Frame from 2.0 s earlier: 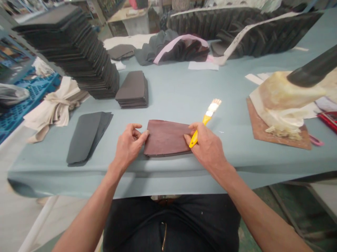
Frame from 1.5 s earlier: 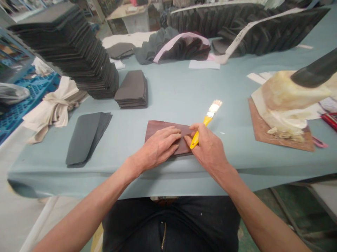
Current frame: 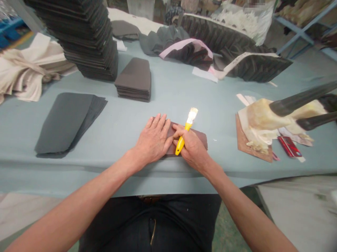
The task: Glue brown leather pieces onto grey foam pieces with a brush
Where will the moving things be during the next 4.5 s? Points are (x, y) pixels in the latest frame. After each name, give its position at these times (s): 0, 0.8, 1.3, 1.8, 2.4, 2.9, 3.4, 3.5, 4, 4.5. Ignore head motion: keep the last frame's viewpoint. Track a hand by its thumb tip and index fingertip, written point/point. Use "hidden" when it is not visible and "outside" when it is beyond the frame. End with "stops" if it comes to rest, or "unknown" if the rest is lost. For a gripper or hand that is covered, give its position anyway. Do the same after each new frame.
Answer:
yellow-handled glue brush: (186, 130) (194, 130) (196, 130) (198, 131) (194, 134) (196, 134) (201, 134) (201, 133) (206, 130) (202, 125)
left hand: (172, 136)/(169, 121) (173, 144)/(182, 130) (173, 139)/(162, 118) (168, 136)/(157, 117) (170, 141)/(170, 123) (179, 148)/(169, 122) (170, 142)/(161, 121) (165, 140)/(158, 120) (158, 140)/(156, 123) (156, 140)/(155, 124)
right hand: (175, 140)/(172, 138) (180, 138)/(181, 130) (180, 137)/(181, 131) (182, 138)/(184, 130) (176, 143)/(179, 136) (170, 153)/(181, 138) (169, 160)/(184, 138) (169, 160)/(185, 137) (181, 137)/(191, 129) (186, 134)/(188, 128)

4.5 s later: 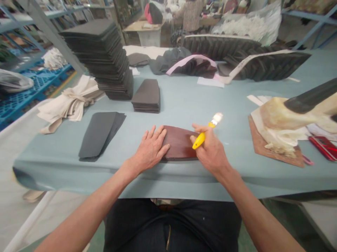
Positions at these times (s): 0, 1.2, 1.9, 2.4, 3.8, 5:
yellow-handled glue brush: (209, 129) (200, 130) (237, 140) (230, 141) (226, 130) (228, 131)
brown leather piece with grey foam backing: (181, 143) (185, 143) (188, 143) (191, 143) (191, 136) (190, 139)
left hand: (167, 145)/(166, 131) (179, 141)/(174, 127) (177, 138)/(176, 126) (178, 137)/(174, 125) (200, 150)/(190, 126) (164, 144)/(175, 139)
right hand: (194, 138)/(195, 132) (189, 141)/(188, 134) (223, 138)/(227, 138) (214, 143)/(220, 140) (211, 130)/(219, 128) (212, 131)/(219, 132)

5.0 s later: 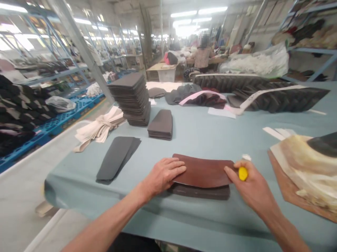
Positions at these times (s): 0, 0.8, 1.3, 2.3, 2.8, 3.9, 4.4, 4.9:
yellow-handled glue brush: (244, 169) (243, 179) (242, 176) (251, 180) (214, 157) (183, 134) (191, 134) (205, 138)
brown leather piece with grey foam backing: (202, 172) (164, 106) (163, 111) (163, 119) stops
left hand: (175, 174)/(186, 169) (158, 113)/(157, 116) unknown
right hand: (226, 167)/(234, 168) (221, 182)/(229, 184) (222, 176)/(228, 181) (228, 179)/(237, 180) (221, 145)/(208, 151) (175, 131)/(180, 140) (183, 132)/(186, 142) (194, 135)/(201, 146)

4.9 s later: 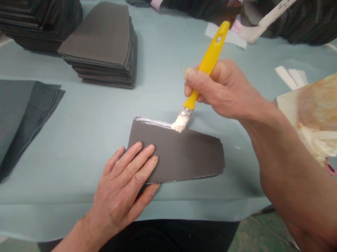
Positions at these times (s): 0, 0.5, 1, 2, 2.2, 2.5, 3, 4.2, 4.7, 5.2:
yellow-handled glue brush: (200, 79) (239, 91) (276, 99) (145, 61) (146, 68) (167, 69) (229, 87) (163, 186) hidden outside
left hand: (149, 178)/(157, 159) (148, 177)/(161, 158) (146, 176)/(161, 158) (153, 181)/(158, 162) (153, 181)/(158, 162) (152, 180)/(158, 161) (149, 177)/(160, 157) (131, 162)/(149, 145) (131, 164)/(152, 148) (130, 158)/(150, 145)
right hand: (174, 73)/(188, 101) (218, 85)/(221, 110) (252, 97)/(245, 117) (115, 41)/(137, 85) (112, 58)/(142, 92) (143, 65)/(161, 93) (203, 81)/(215, 106) unknown

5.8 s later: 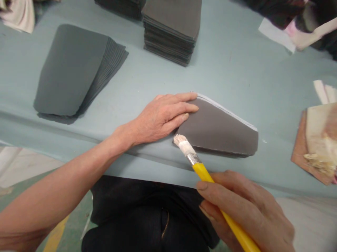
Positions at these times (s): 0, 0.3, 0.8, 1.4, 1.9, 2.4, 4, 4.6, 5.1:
yellow-handled glue brush: (217, 196) (222, 194) (217, 197) (212, 199) (230, 205) (252, 202) (305, 185) outside outside
left hand: (188, 118)/(199, 115) (188, 118)/(199, 116) (187, 119)/(199, 115) (190, 119)/(200, 115) (184, 117)/(196, 111) (188, 122)/(195, 113) (186, 120)/(194, 109) stops
right hand: (214, 186)/(197, 190) (209, 185)/(198, 181) (207, 176)/(195, 178) (193, 175)/(185, 178) (210, 179)/(202, 178) (230, 179)/(222, 179) (284, 171)/(266, 175) (306, 164)/(298, 167) outside/(334, 166)

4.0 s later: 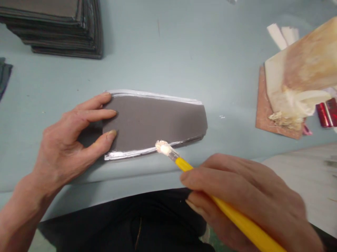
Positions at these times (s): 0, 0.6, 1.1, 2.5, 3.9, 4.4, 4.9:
yellow-handled glue brush: (216, 197) (276, 170) (314, 158) (295, 172) hidden hidden hidden
left hand: (114, 132)/(117, 116) (113, 134)/(116, 113) (114, 134)/(117, 113) (111, 132)/(117, 117) (110, 133)/(124, 120) (103, 129)/(124, 120) (106, 132)/(118, 118)
right hand: (186, 188)/(186, 186) (236, 152)/(228, 159) (281, 152)/(263, 148) (245, 156)/(241, 149) (86, 198)/(87, 206) (49, 212)/(38, 224) (218, 188)/(212, 171)

